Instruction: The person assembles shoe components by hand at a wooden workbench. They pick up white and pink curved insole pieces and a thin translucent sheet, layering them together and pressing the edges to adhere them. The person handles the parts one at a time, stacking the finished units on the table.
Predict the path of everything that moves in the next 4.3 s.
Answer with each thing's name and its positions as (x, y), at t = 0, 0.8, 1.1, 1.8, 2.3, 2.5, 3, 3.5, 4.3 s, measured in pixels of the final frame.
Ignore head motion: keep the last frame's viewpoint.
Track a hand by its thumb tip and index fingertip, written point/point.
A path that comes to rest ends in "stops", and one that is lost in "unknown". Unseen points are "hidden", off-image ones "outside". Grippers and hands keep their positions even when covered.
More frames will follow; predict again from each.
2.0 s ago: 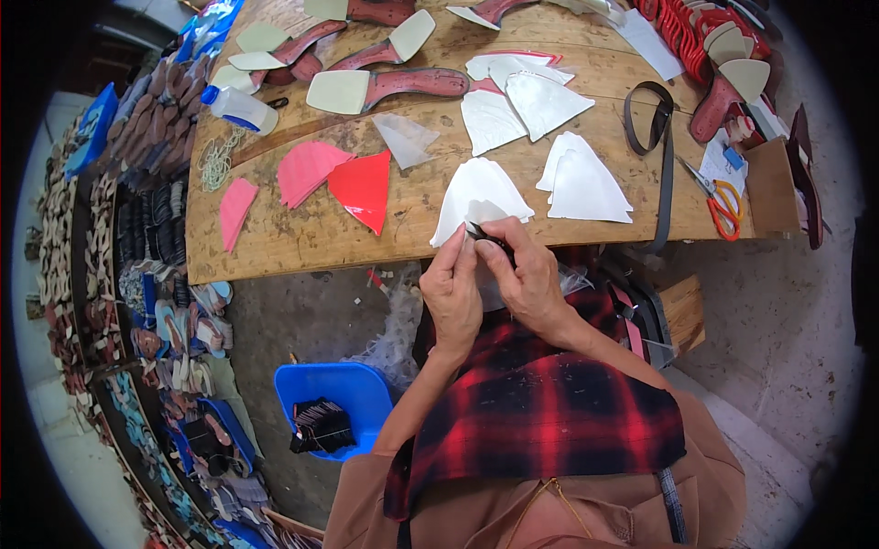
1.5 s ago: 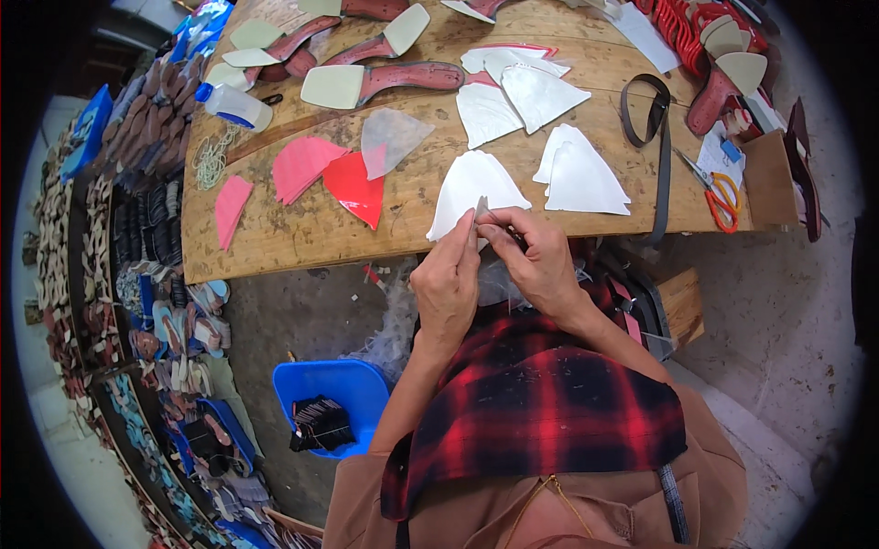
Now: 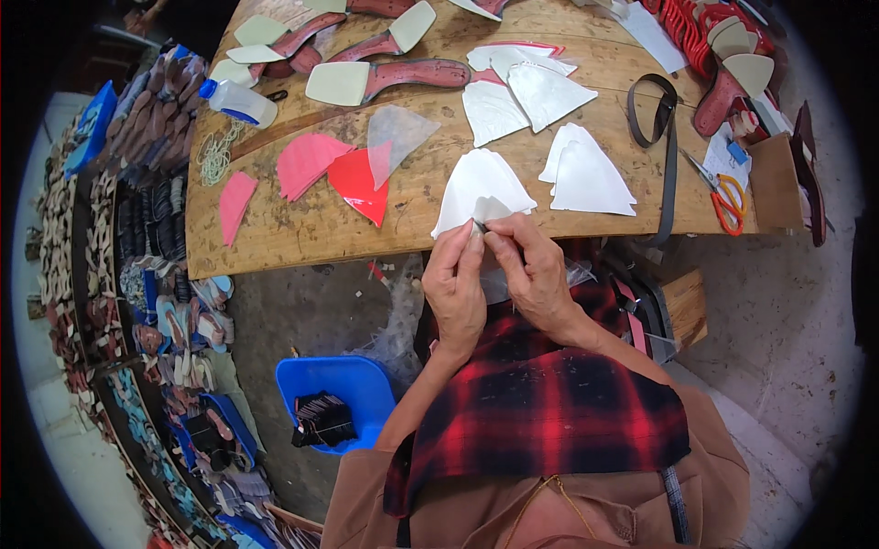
black thread snips: (497, 236) (506, 240) (503, 245) (518, 265) (523, 234) (514, 242) (525, 242) (506, 247) (506, 216)
red shoe piece with white backing: (488, 217) (498, 252) (498, 258) (489, 238) (498, 228) (500, 221) (493, 248) (503, 256) (491, 233)
left hand: (473, 240)/(471, 222) (483, 255)/(481, 232) (489, 253)/(488, 232) (461, 228)/(466, 221) (480, 249)/(482, 226) (485, 249)/(485, 224) (468, 235)/(473, 228) (487, 252)/(485, 232) (483, 234)/(480, 217)
right hand: (492, 241)/(496, 231) (499, 252)/(498, 228) (501, 248)/(502, 229) (503, 265)/(506, 248) (496, 242)/(497, 238) (499, 248)/(502, 233) (503, 245)/(501, 242) (495, 252)/(497, 232) (513, 219)/(502, 212)

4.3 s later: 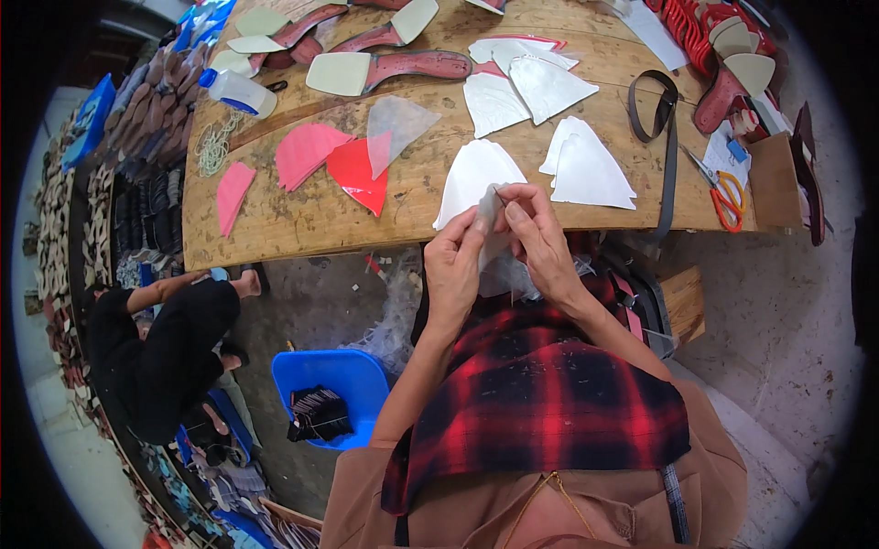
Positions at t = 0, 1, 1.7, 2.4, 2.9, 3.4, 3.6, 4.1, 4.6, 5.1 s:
black thread snips: (505, 206) (501, 227) (516, 234) (523, 247) (522, 241) (511, 231) (518, 247) (583, 215) (557, 98) hidden
red shoe piece with white backing: (490, 224) (501, 208) (501, 229) (488, 257) (488, 251) (481, 229) (446, 227) (415, 151) (494, 216) (498, 207)
thin translucent sheet: (396, 128) (396, 128) (396, 128) (396, 128) (396, 128) (396, 128) (396, 128) (396, 128) (396, 128) (486, 85)
left hand: (482, 224)/(479, 207) (483, 234)/(476, 212) (489, 241)/(489, 214) (480, 227)/(486, 221) (462, 222)/(467, 216) (473, 226)/(473, 217) (414, 209)/(411, 208) (383, 112)/(384, 110) (491, 189)/(488, 183) (500, 216)/(490, 207)
right hand: (513, 209)/(501, 202) (502, 231)/(498, 220) (503, 243)/(505, 215) (505, 246)/(508, 235) (497, 238)/(507, 239) (486, 227)/(495, 243) (495, 244)/(506, 262) (562, 212)/(571, 194) (529, 112)/(532, 109) (514, 83)/(514, 85)

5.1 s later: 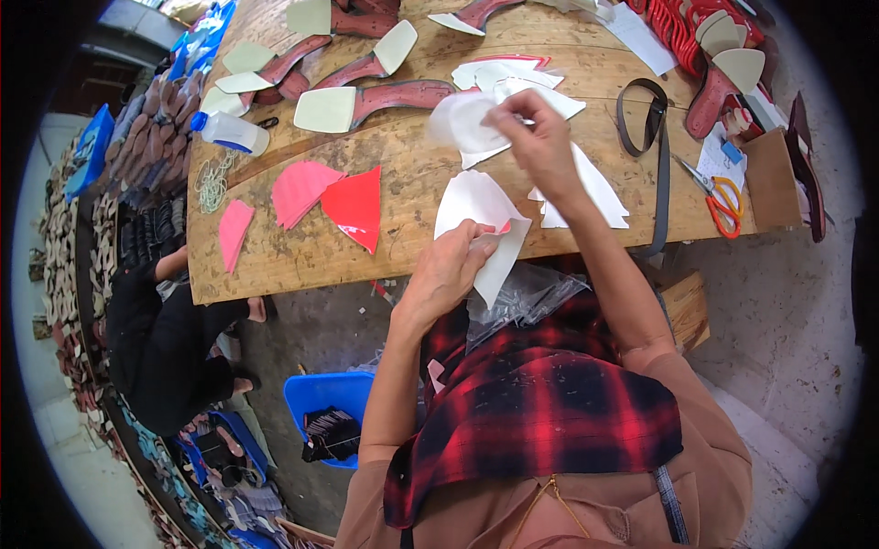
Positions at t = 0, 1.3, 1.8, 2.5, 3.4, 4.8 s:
black thread snips: hidden hidden (557, 242) (520, 240) (521, 245) (537, 257)
red shoe piece with white backing: (488, 240) (478, 210) stops
red shoe piece with white backing: (354, 206) (360, 211) (494, 232) (501, 267) (509, 243) (509, 256)
thin translucent sheet: (464, 122) hidden (537, 311) stops
left hand: (491, 248)/(482, 239) (357, 210)/(345, 206) (457, 247)/(462, 219) (492, 256)/(493, 230) (506, 263)/(499, 238) (498, 268)/(498, 244)
right hand: (495, 113)/(496, 114) (467, 280)/(454, 252) (532, 229)/(526, 242) (520, 254)/(517, 236) (518, 253)/(517, 243) (517, 263)/(513, 255)

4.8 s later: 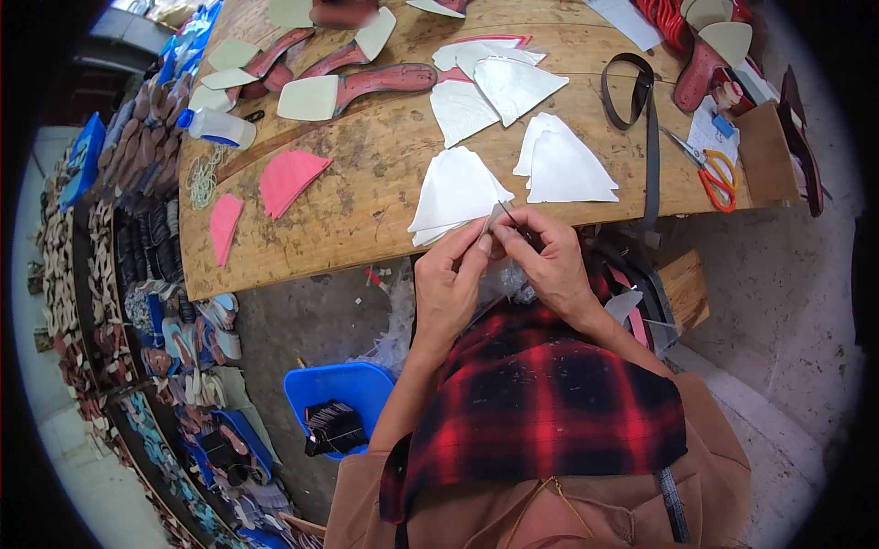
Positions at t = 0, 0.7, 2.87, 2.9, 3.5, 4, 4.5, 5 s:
black thread snips: (522, 231) (522, 236) hidden hidden hidden hidden (497, 220) (508, 231)
red shoe piece with white backing: (492, 231) (493, 252) (569, 163) stops
red shoe piece with white backing: (461, 111) (461, 111) (461, 111) (461, 111) (463, 109) (474, 185) (492, 199) (479, 220)
left hand: (482, 243)/(481, 220) (486, 246)/(491, 226) (500, 106)/(459, 83) (491, 99)/(446, 81) (459, 116)/(429, 106) (459, 186)/(462, 163) (472, 224)/(466, 200) (467, 241)/(457, 209)
right hand: (500, 237)/(497, 230) (504, 246)/(505, 229) (624, 249)/(631, 259) (620, 246)/(628, 256) (533, 246)/(541, 243) (524, 187)/(495, 177) (490, 228)/(496, 211) (480, 228)/(477, 220)

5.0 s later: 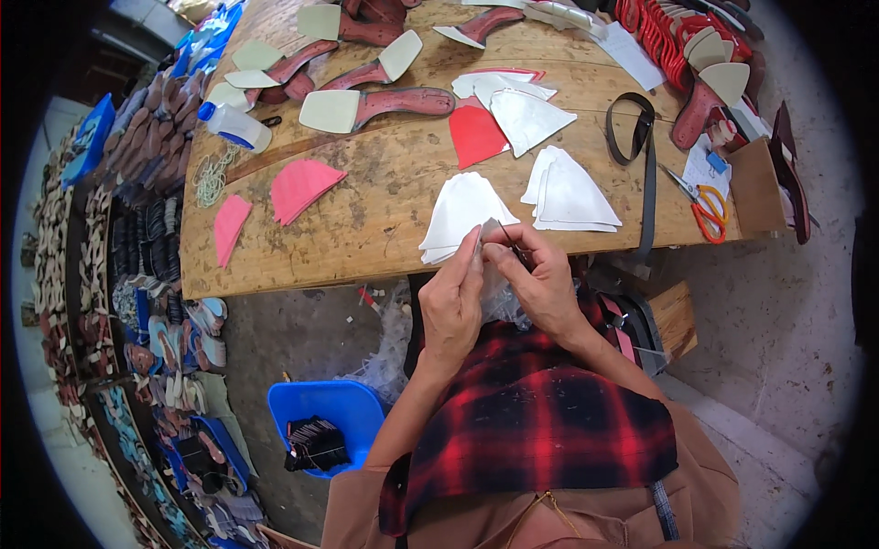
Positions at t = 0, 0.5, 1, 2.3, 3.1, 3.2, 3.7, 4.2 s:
black thread snips: (518, 253) (518, 257) (527, 248) (600, 217) (495, 133) (498, 142) (512, 192) (526, 251)
red shoe piece with white backing: (492, 240) (494, 293) (498, 267) (551, 211) (576, 197) stops
red shoe piece with white backing: (475, 135) (475, 135) (475, 135) (475, 135) (474, 125) (472, 134) (486, 241) (495, 264)
left hand: (478, 260)/(470, 229) (483, 271)/(487, 247) (476, 260)/(478, 251) (429, 342)/(421, 349) (459, 288)/(439, 237) (452, 272)/(412, 222) (472, 247)/(464, 222) (477, 259)/(483, 234)
right hand: (493, 248)/(489, 240) (499, 268)/(496, 257) (496, 252)/(502, 258) (572, 214)/(567, 217) (493, 130)/(498, 122) (511, 118)/(504, 124) (505, 255)/(510, 248) (496, 253)/(500, 252)

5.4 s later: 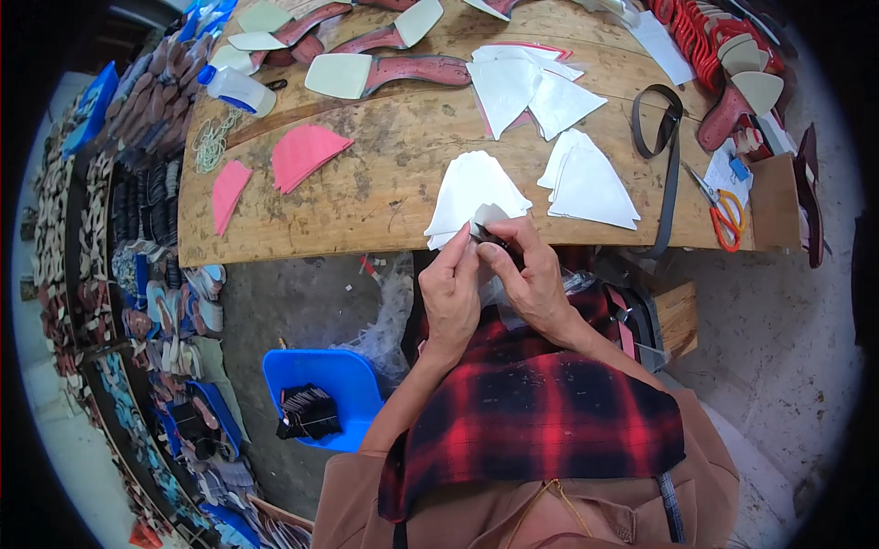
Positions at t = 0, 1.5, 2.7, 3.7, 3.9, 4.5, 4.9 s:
black thread snips: (492, 240) (502, 269) hidden (598, 236) (533, 183) (530, 204) (529, 195)
red shoe piece with white backing: (488, 226) (494, 256) (495, 198) (470, 189) stops
red shoe piece with white backing: (503, 93) (503, 93) (503, 93) (495, 95) (509, 173) (523, 176) (521, 186)
left hand: (471, 248)/(466, 225) (466, 224)/(476, 216) (459, 164)/(454, 153) (470, 96)/(473, 90) (488, 185)/(493, 157) (501, 206)/(500, 184) (501, 203)/(500, 181)
right hand: (488, 249)/(493, 233) (492, 267)/(497, 244) (613, 289)/(626, 294) (606, 214)/(574, 198) (548, 188)/(518, 173) (522, 208)/(526, 191) (538, 202)/(527, 201)

